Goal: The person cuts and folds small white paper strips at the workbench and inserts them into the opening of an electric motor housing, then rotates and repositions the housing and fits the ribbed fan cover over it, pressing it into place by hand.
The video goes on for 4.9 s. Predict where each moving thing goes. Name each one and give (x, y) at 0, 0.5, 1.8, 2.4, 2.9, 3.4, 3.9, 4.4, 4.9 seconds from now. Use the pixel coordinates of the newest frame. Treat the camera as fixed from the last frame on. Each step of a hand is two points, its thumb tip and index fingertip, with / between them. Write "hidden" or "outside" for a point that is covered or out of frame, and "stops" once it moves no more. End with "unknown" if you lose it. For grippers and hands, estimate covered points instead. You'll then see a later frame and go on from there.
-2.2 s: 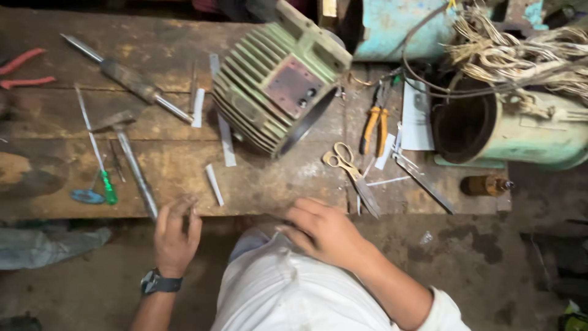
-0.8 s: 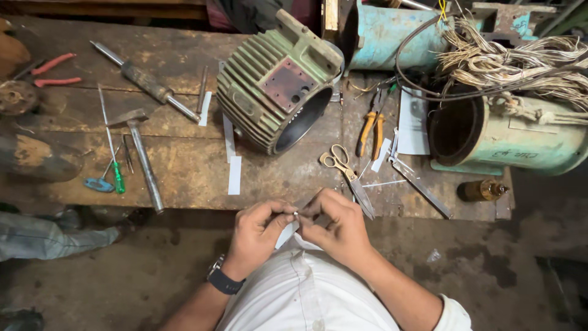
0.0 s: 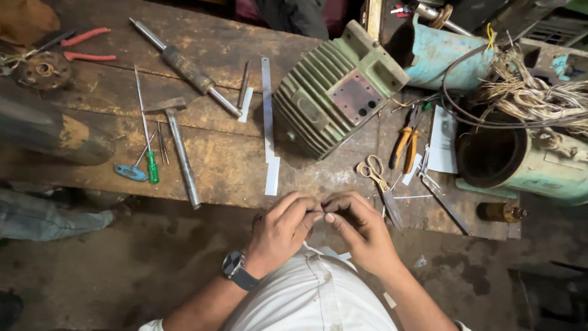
brass-handled scissors: (381, 185) (381, 185) (381, 185) (367, 197) (354, 219) (354, 230) (361, 228) (353, 216) (349, 216)
white paper strip: (321, 213) (284, 215) (320, 220) (318, 182) (320, 185) (326, 193) (337, 221) (313, 185) (314, 188)
left hand: (316, 214)/(314, 207) (274, 220)/(272, 197) (315, 214)/(312, 208) (328, 202)/(333, 191) (325, 208)/(332, 195) (328, 217)/(340, 211) (338, 205)/(334, 200) (330, 206)/(331, 196) (320, 212)/(325, 199)
right hand: (328, 220)/(331, 214) (300, 212)/(304, 202) (322, 224)/(324, 220) (351, 186)/(362, 176) (342, 197)/(341, 188) (334, 197)/(332, 209) (338, 208)/(343, 204) (338, 197)/(348, 195) (341, 198)/(340, 188)

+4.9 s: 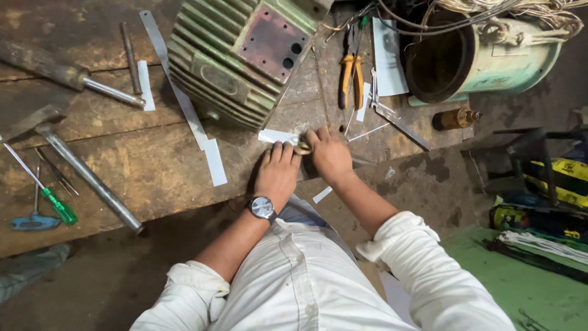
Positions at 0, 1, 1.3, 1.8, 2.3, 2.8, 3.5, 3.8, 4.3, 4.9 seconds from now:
brass-handled scissors: (322, 153) (329, 120) stops
white paper strip: (278, 138) (320, 131) (282, 83) (285, 76) (282, 81) hidden hidden hidden hidden hidden
white paper strip: (215, 162) (215, 162) (215, 162) (215, 162) (215, 162) (215, 162) (214, 153) (235, 188) (214, 202) (215, 220)
left hand: (294, 164)/(295, 148) (302, 131)/(299, 125) (260, 152)/(256, 147) (248, 172)/(247, 168) (239, 171)/(237, 165) (239, 172)/(237, 166) (234, 192)/(223, 164) (231, 185)/(222, 173) (210, 191)/(210, 181) (200, 214)/(201, 207)
right hand: (312, 141)/(307, 130) (322, 140)/(323, 118) (281, 84)/(284, 80) (269, 78)/(273, 75) (274, 85)/(282, 78) (272, 88)/(288, 84) (282, 136)/(291, 125) (270, 173)/(268, 156) (234, 202)/(226, 185) (215, 231)/(217, 222)

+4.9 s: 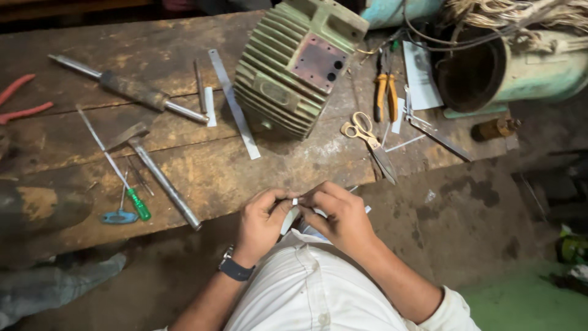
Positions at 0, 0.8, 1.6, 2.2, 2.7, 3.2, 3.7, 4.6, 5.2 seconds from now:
brass-handled scissors: (370, 141) (370, 141) (370, 141) (370, 141) (370, 141) (372, 133) (367, 152) (373, 162) (390, 154)
white paper strip: (291, 215) (363, 202) (404, 206) (407, 218) (413, 203) (363, 168) (325, 142) (341, 152) (364, 166)
left hand: (289, 202)/(290, 196) (368, 190)/(359, 187) (412, 196)/(407, 192) (416, 202)/(413, 196) (423, 194)/(414, 189) (365, 144)/(363, 141) (342, 166)/(341, 146) (348, 178)/(357, 170) (353, 153)/(349, 147)
right hand: (303, 212)/(307, 203) (378, 196)/(380, 190) (433, 195)/(431, 187) (432, 202)/(441, 197) (430, 197)/(430, 189) (382, 140)/(395, 115) (355, 144)/(351, 135) (348, 146)/(349, 155) (374, 154)/(370, 145)

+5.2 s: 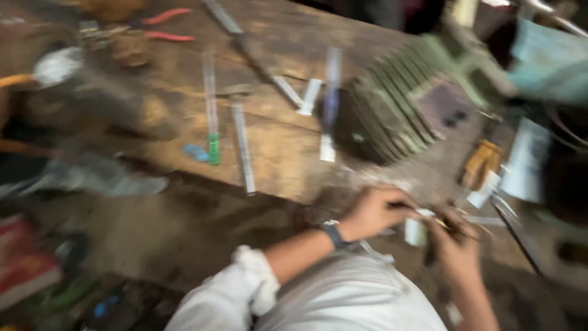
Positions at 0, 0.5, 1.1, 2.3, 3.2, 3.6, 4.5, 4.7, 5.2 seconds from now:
green ribbed motor housing: (423, 103) (423, 103) (423, 103) (423, 103) (423, 103) (423, 103) (415, 95) (426, 98) (427, 90)
brass-handled scissors: (447, 230) (442, 218) (417, 215) (450, 201) stops
white paper strip: (415, 228) (389, 181) (390, 184) (452, 191) hidden hidden hidden hidden hidden
left hand: (414, 212)/(412, 204) (417, 204)/(416, 198) (388, 219)/(403, 200) (431, 189)/(429, 180) (362, 216)/(357, 209) (361, 215)/(357, 208) (374, 88)/(356, 63) (376, 114)/(352, 88) (324, 71)/(325, 66)
right hand: (432, 222)/(432, 212) (432, 206)/(446, 194) (408, 198)/(413, 191) (452, 201)/(463, 181) (463, 134)/(467, 117) (455, 132)/(463, 118) (442, 127)/(455, 114) (428, 115)/(427, 106) (427, 111)/(423, 108)

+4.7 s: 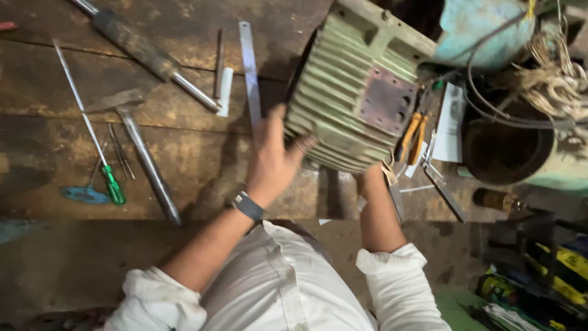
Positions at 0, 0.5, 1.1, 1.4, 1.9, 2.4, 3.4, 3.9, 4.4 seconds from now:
green ribbed motor housing: (358, 94) (371, 90) (379, 93) (376, 92) (369, 97) (335, 107) (320, 107) (321, 103) (319, 100)
left hand: (313, 138)/(281, 105) (244, 95)/(243, 82) (283, 71)/(293, 51) (290, 68)/(297, 54) (306, 63)/(304, 56) (314, 59)/(322, 63) (318, 60)/(331, 71) (307, 45)/(329, 49) (314, 59)/(330, 72)
right hand: (363, 117)/(361, 104) (361, 110)/(357, 103) (374, 119)/(365, 115) (375, 122)/(363, 119) (372, 127)/(364, 122) (363, 117)/(353, 111) (347, 120)/(336, 115) (344, 116)/(335, 108) (357, 112)/(345, 103)

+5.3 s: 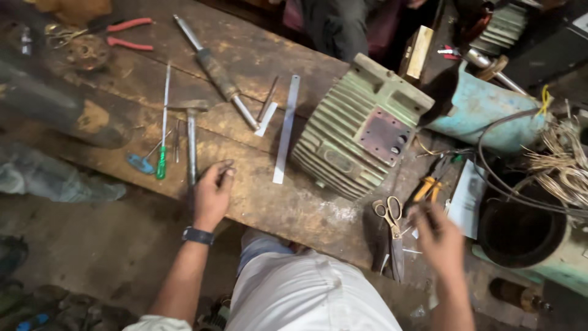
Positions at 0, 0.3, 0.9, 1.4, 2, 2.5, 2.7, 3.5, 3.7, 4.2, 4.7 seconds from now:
white paper strip: (266, 119) (266, 119) (246, 162) (230, 169) (227, 183) (224, 198) (224, 195) (231, 188) (236, 189) (242, 195) (242, 195)
left hand: (232, 170)/(231, 160) (266, 156)/(265, 143) (230, 187)/(235, 168) (215, 199)/(224, 179) (213, 216)/(225, 201) (211, 229)/(217, 210) (209, 224)/(218, 208) (226, 201)/(230, 186) (234, 201)/(232, 183) (366, 212)/(359, 177) (290, 175)/(262, 155)
right hand: (416, 212)/(416, 206) (369, 238)/(374, 229) (310, 257)/(316, 248) (292, 308)/(298, 305) outside outside outside (337, 282)/(342, 276) (402, 257)/(414, 250) (407, 244)/(422, 228) (403, 249)/(423, 235)

